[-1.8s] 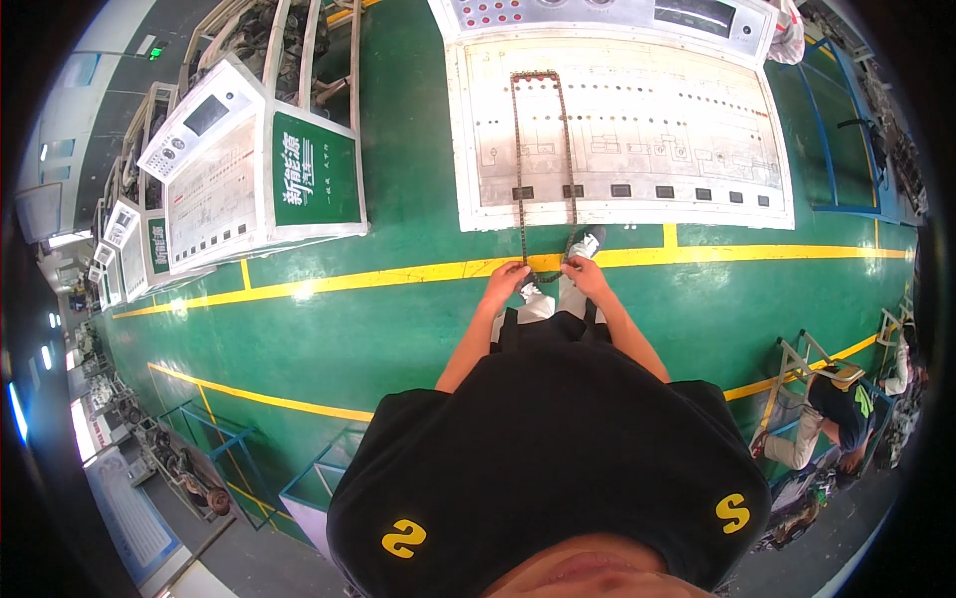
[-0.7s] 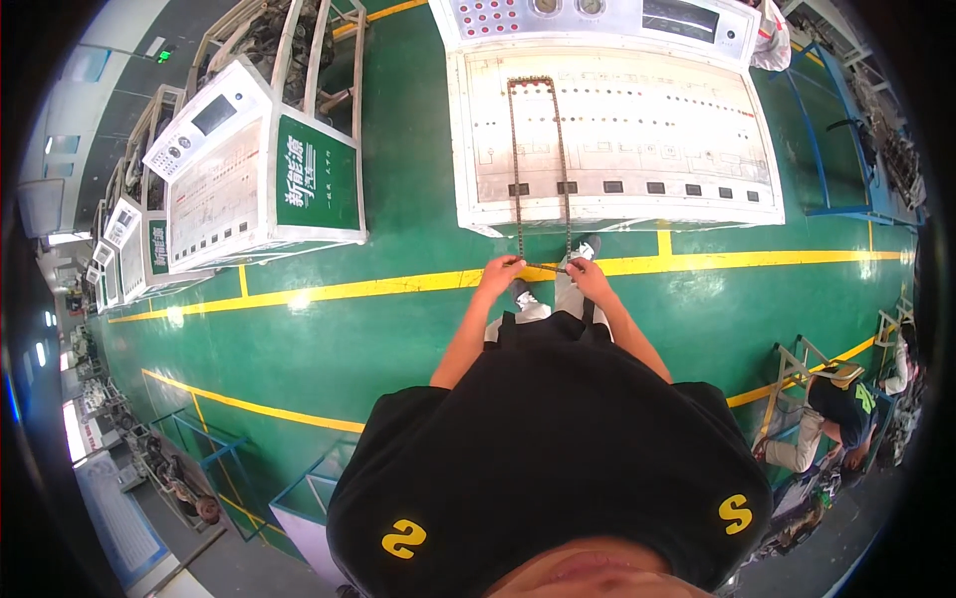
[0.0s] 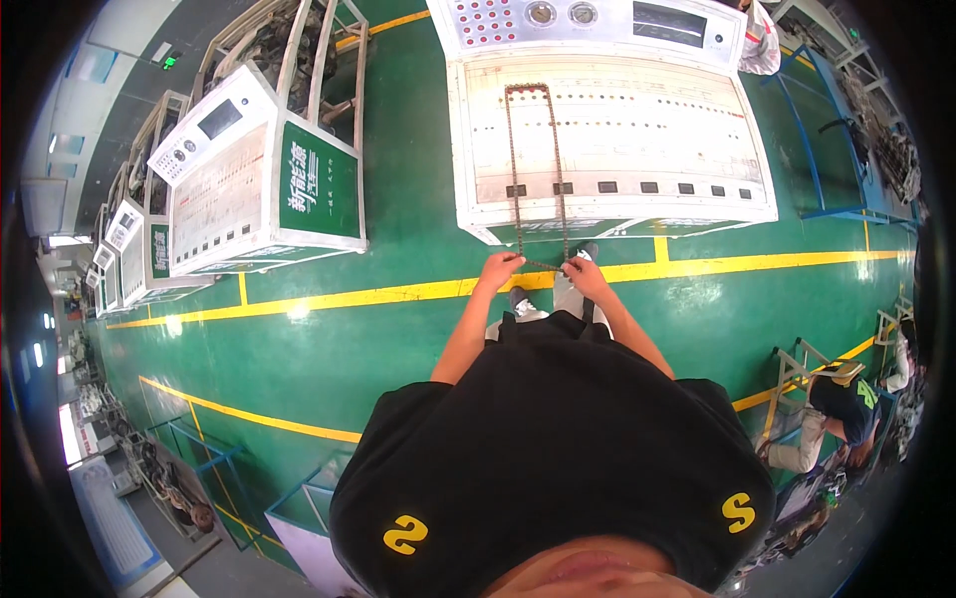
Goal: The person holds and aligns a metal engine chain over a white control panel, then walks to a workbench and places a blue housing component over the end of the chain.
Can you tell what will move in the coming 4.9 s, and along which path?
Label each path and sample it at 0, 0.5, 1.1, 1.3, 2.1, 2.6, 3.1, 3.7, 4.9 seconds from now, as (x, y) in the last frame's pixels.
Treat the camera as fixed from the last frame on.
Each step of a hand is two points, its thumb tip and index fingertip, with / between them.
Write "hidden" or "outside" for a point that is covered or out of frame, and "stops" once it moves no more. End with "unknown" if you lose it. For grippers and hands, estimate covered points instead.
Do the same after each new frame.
left hand: (523, 259)/(519, 259) (521, 253)/(518, 254) (521, 246)/(519, 248) (521, 247)/(518, 249) (531, 271)/(528, 274) (525, 267)/(524, 267) (526, 250)/(524, 254) (544, 284)/(541, 288) (538, 278)/(535, 281)
right hand: (564, 265)/(567, 269) (559, 270)/(562, 272) (553, 273)/(555, 275) (554, 272)/(557, 275) (568, 248)/(569, 252) (560, 261)/(563, 266) (554, 280)/(554, 284) (572, 245)/(570, 250) (570, 244)/(569, 251)

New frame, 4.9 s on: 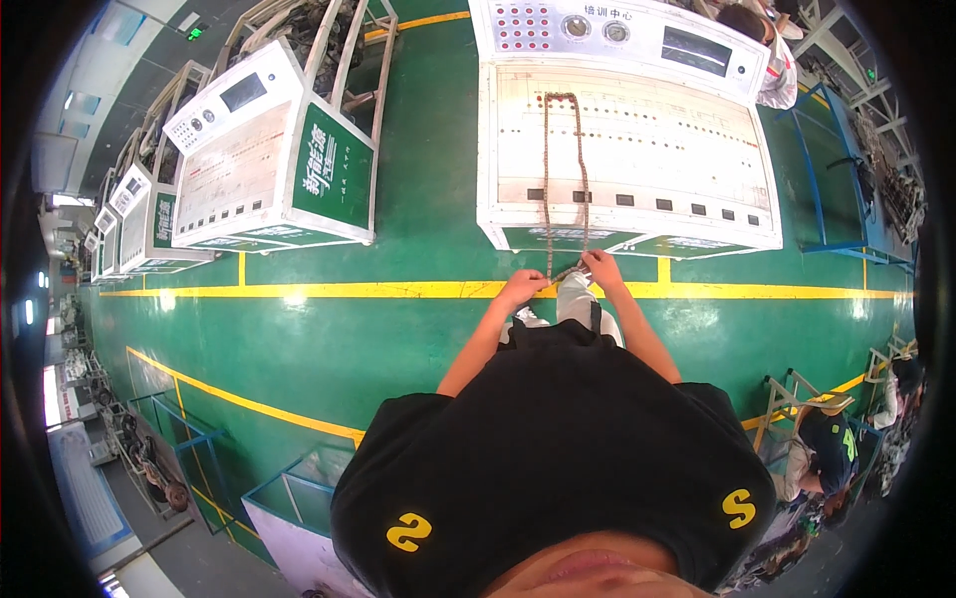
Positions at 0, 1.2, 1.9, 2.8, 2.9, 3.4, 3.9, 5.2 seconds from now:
right hand: (583, 252)/(581, 259) (575, 256)/(572, 260) (572, 263)/(574, 266) (555, 273)/(553, 278) (560, 264)/(557, 267) (565, 238)/(563, 240) (564, 239)/(562, 243) (568, 247)/(566, 250)

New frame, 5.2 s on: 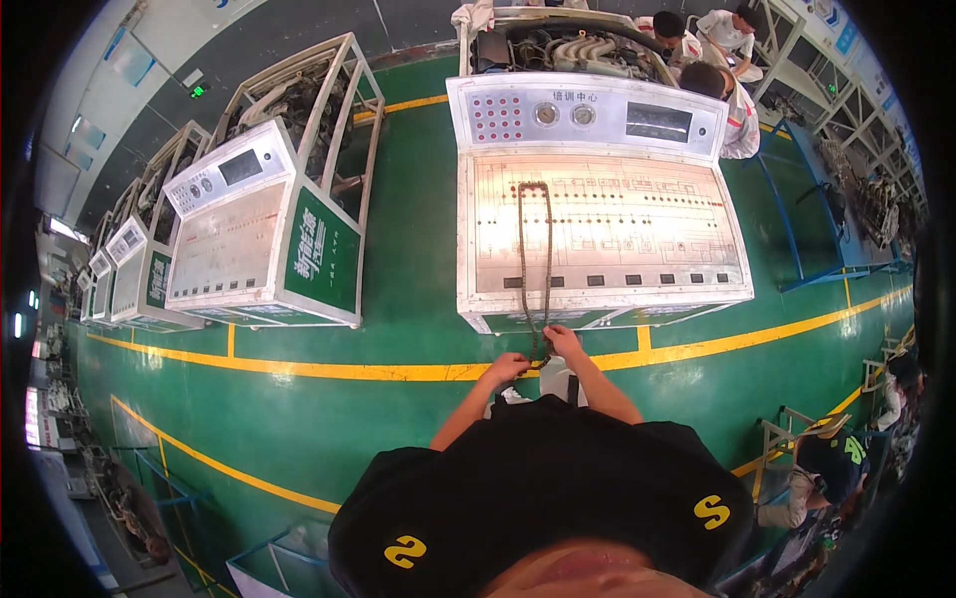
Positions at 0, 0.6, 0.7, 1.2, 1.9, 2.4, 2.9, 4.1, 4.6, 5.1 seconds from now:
left hand: (531, 366)/(528, 368) (522, 323)/(519, 324) (524, 321)/(520, 324) (522, 350)/(515, 351) (523, 356)/(519, 357) (518, 323)/(518, 325) (526, 359)/(521, 360) (518, 326)/(514, 329) (531, 373)/(525, 371) (529, 363)/(524, 363)
right hand: (544, 328)/(542, 331) (526, 371)/(528, 372) (525, 372)/(528, 372) (534, 346)/(535, 346) (546, 338)/(546, 339) (531, 373)/(532, 373) (535, 335)/(537, 336) (532, 371)/(534, 372) (539, 325)/(539, 327) (544, 332)/(544, 331)

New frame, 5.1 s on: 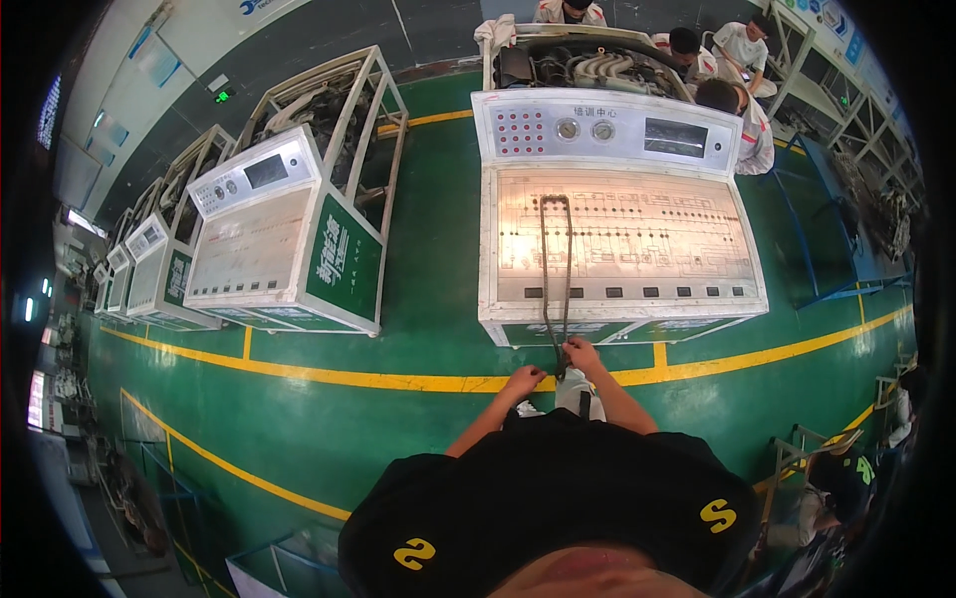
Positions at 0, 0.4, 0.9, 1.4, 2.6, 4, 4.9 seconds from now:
left hand: (547, 374)/(542, 374) (545, 366)/(538, 366) (547, 367)/(542, 370) (545, 374)/(543, 379) (540, 355)/(539, 358) (554, 387)/(552, 390) (562, 344)/(561, 343)
right hand: (563, 344)/(563, 343) (557, 371)/(557, 373) (546, 385)/(546, 388) (558, 341)/(557, 342) (551, 385)/(551, 387) (562, 358)/(561, 361) (555, 383)/(553, 387)

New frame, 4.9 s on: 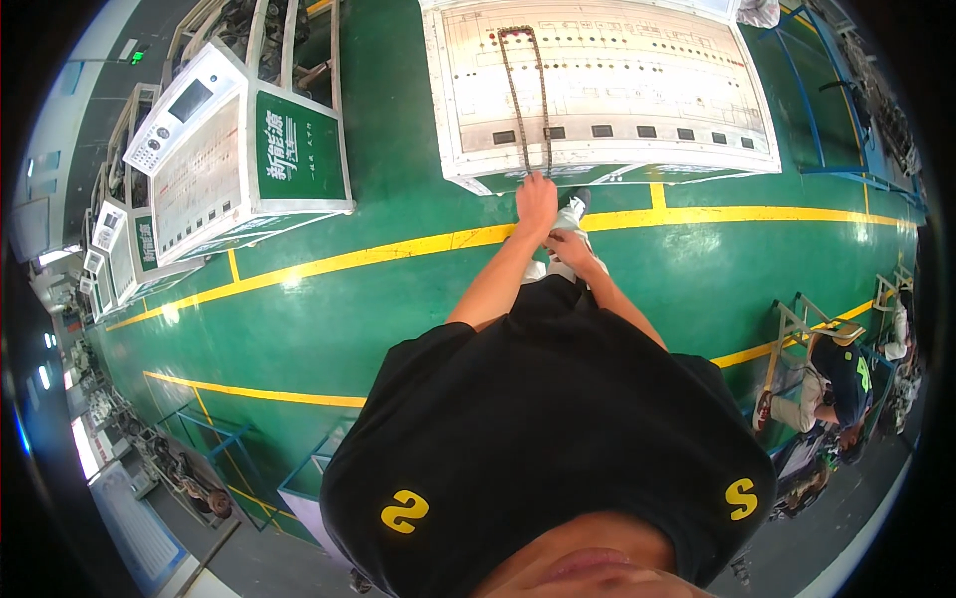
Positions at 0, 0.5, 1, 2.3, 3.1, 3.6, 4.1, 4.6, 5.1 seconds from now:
left hand: (546, 192)/(544, 191) (548, 212)/(545, 209) (543, 234)/(540, 232) (547, 202)/(543, 202) (553, 230)/(545, 224) (538, 197)/(530, 201) (537, 184)/(534, 187) (542, 208)/(535, 210) (551, 244)/(544, 244)
right hand: (543, 237)/(543, 241) (560, 196)/(554, 204) (549, 198)/(547, 207) (549, 231)/(548, 236) (554, 210)/(555, 213) (550, 237)/(551, 240) (552, 239)/(552, 242) (561, 220)/(560, 223) (553, 171)/(549, 175)

